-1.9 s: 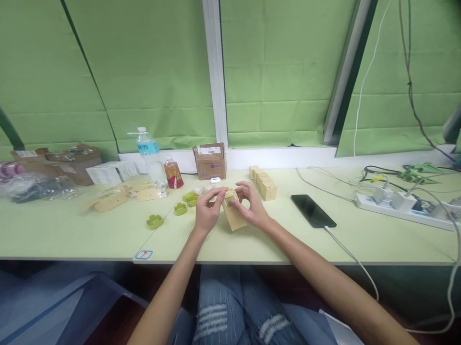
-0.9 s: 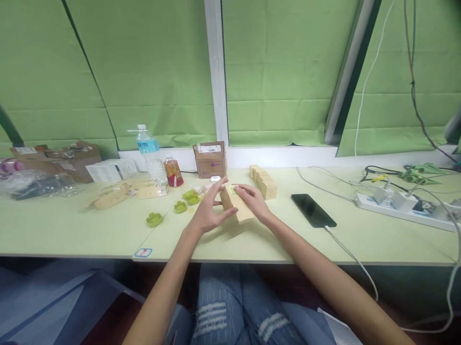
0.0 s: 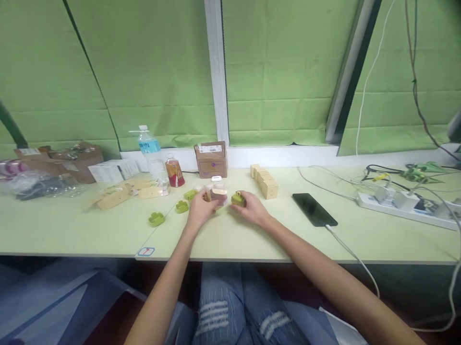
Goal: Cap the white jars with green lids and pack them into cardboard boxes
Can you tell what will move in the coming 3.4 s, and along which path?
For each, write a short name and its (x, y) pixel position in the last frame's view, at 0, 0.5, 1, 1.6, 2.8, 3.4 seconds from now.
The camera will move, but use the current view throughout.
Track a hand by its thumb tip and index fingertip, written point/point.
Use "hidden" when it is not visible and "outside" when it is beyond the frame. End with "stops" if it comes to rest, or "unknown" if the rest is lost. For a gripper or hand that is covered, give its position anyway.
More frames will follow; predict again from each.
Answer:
small tan cardboard box: (218, 197) (224, 207) (227, 209) (228, 207) (227, 208) (252, 205)
left hand: (224, 198)/(217, 195) (229, 197)/(228, 199) (228, 191)/(230, 196) (233, 197)/(229, 197) (232, 196)/(230, 200) (230, 202)/(229, 205)
right hand: (231, 206)/(234, 197) (226, 203)/(228, 186) (227, 204)/(227, 184) (238, 191)/(240, 182) (229, 206)/(224, 201) (252, 200)/(255, 195)

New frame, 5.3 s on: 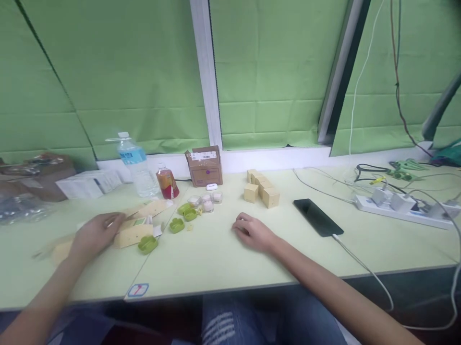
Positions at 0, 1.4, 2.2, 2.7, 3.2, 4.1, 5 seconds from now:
green lid: (148, 244) (234, 243) (258, 251) (256, 258) (261, 254) (268, 252) (265, 251)
left hand: (122, 216)/(119, 218) (237, 245)/(230, 228) (189, 220)/(185, 215) (201, 227)/(197, 226) (255, 236)/(251, 232) (263, 252)/(263, 258) (257, 247)/(256, 250)
right hand: (239, 231)/(232, 231) (239, 257)/(226, 232) (257, 262)/(256, 262) (257, 267)/(255, 264) (260, 263)/(257, 237) (260, 260)/(259, 251) (259, 260)/(259, 251)

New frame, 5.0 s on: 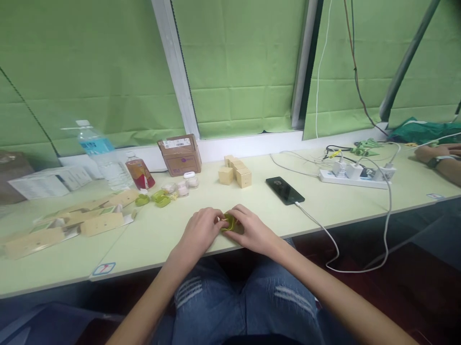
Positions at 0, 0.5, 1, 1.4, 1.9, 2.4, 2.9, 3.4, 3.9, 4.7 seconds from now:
left hand: (224, 222)/(225, 225) (225, 220)/(226, 225) (227, 220)/(231, 226) (224, 224)/(228, 230) (225, 226)/(227, 235) (224, 224)/(226, 233) (227, 226)/(232, 231) (229, 219)/(230, 213) (232, 221)/(231, 217) (230, 220)/(231, 218)
right hand: (225, 232)/(225, 224) (225, 232)/(223, 222) (225, 232)/(226, 224) (225, 232)/(225, 222) (225, 233)/(224, 224) (225, 232)/(225, 225) (225, 232)/(222, 224) (226, 229)/(220, 212) stops

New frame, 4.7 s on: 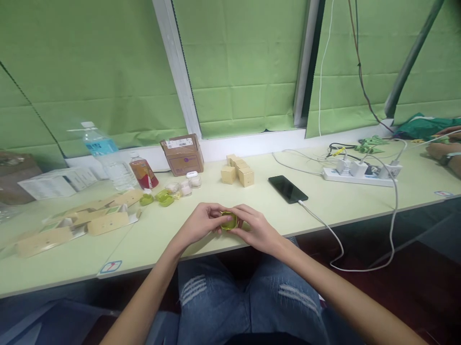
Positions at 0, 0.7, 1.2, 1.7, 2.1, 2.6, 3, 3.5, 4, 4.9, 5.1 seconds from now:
green lid: (229, 220) (230, 221) (227, 213) (236, 212) (236, 215) (242, 203) (245, 201) (250, 197) (249, 199) (244, 202) (245, 203)
white inner jar: (186, 190) (186, 190) (186, 190) (186, 190) (186, 190) (186, 190) (186, 190) (190, 186) (193, 197) hidden hidden
clear outer jar: hidden hidden hidden hidden hidden (184, 190) (184, 190) (193, 184) (197, 189) (227, 209) (223, 204)
left hand: (234, 219)/(234, 217) (233, 220)/(233, 217) (233, 212)/(230, 210) (241, 212)/(235, 209) (243, 216)/(236, 211) (225, 205)/(220, 200) (179, 193)/(178, 190) (201, 190)/(194, 176) (189, 185)/(199, 183) (241, 209)/(230, 208) (231, 212)/(227, 206)
right hand: (229, 231)/(221, 213) (229, 230)/(221, 207) (233, 223)/(227, 204) (240, 210)/(242, 213) (241, 211)/(244, 212) (247, 199)/(251, 203) (247, 201)/(248, 199) (256, 189)/(247, 195) (254, 190)/(246, 196) (249, 193)/(245, 198) (249, 192)/(246, 197)

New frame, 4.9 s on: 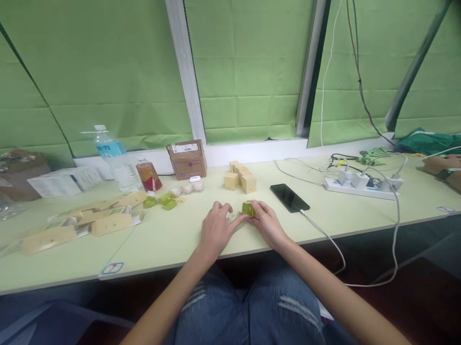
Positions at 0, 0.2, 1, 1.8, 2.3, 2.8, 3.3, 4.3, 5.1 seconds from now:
white inner jar: hidden hidden (234, 210) (240, 210) (241, 215) (244, 217) (243, 216) (241, 220) (245, 211)
clear outer jar: (230, 215) (226, 209) hidden hidden (224, 207) stops
left hand: (244, 216)/(233, 214) (233, 217)/(230, 212) (242, 210)/(235, 205) (246, 214)/(244, 204) (245, 221)/(247, 207) (246, 223)/(250, 210) (244, 224)/(251, 211) (244, 225)/(252, 218) (244, 214)/(243, 204)
right hand: (253, 200)/(249, 204) (253, 199)/(249, 204) (246, 203)/(241, 204) (245, 206)/(244, 202) (246, 206)/(245, 206) (248, 210)/(244, 207) (247, 211)/(242, 207) (244, 213)/(239, 210) (247, 211)/(243, 200)

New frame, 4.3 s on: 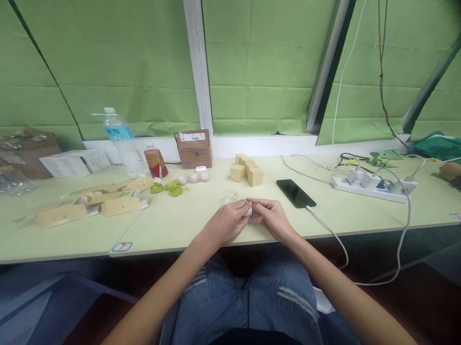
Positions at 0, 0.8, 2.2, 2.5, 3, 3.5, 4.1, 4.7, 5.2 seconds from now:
green lid: hidden hidden hidden hidden hidden hidden (240, 204) (214, 189) (222, 189)
white inner jar: (249, 210) (253, 201) (253, 202) (254, 203) (252, 203) (247, 202) hidden hidden hidden
left hand: (249, 216)/(258, 209) (250, 205)/(250, 195) (248, 209)/(251, 200) (248, 209)/(252, 199) (255, 217)/(253, 197) (250, 209)/(248, 200) (248, 208)/(247, 197) (217, 187)/(215, 180) (225, 192)/(220, 184)
right hand: (251, 204)/(245, 201) (254, 202)/(250, 192) (251, 205)/(248, 196) (253, 204)/(248, 196) (250, 202)/(247, 194) (256, 198)/(250, 188) (245, 217)/(244, 190) (234, 206)/(224, 184) (226, 220)/(228, 192)

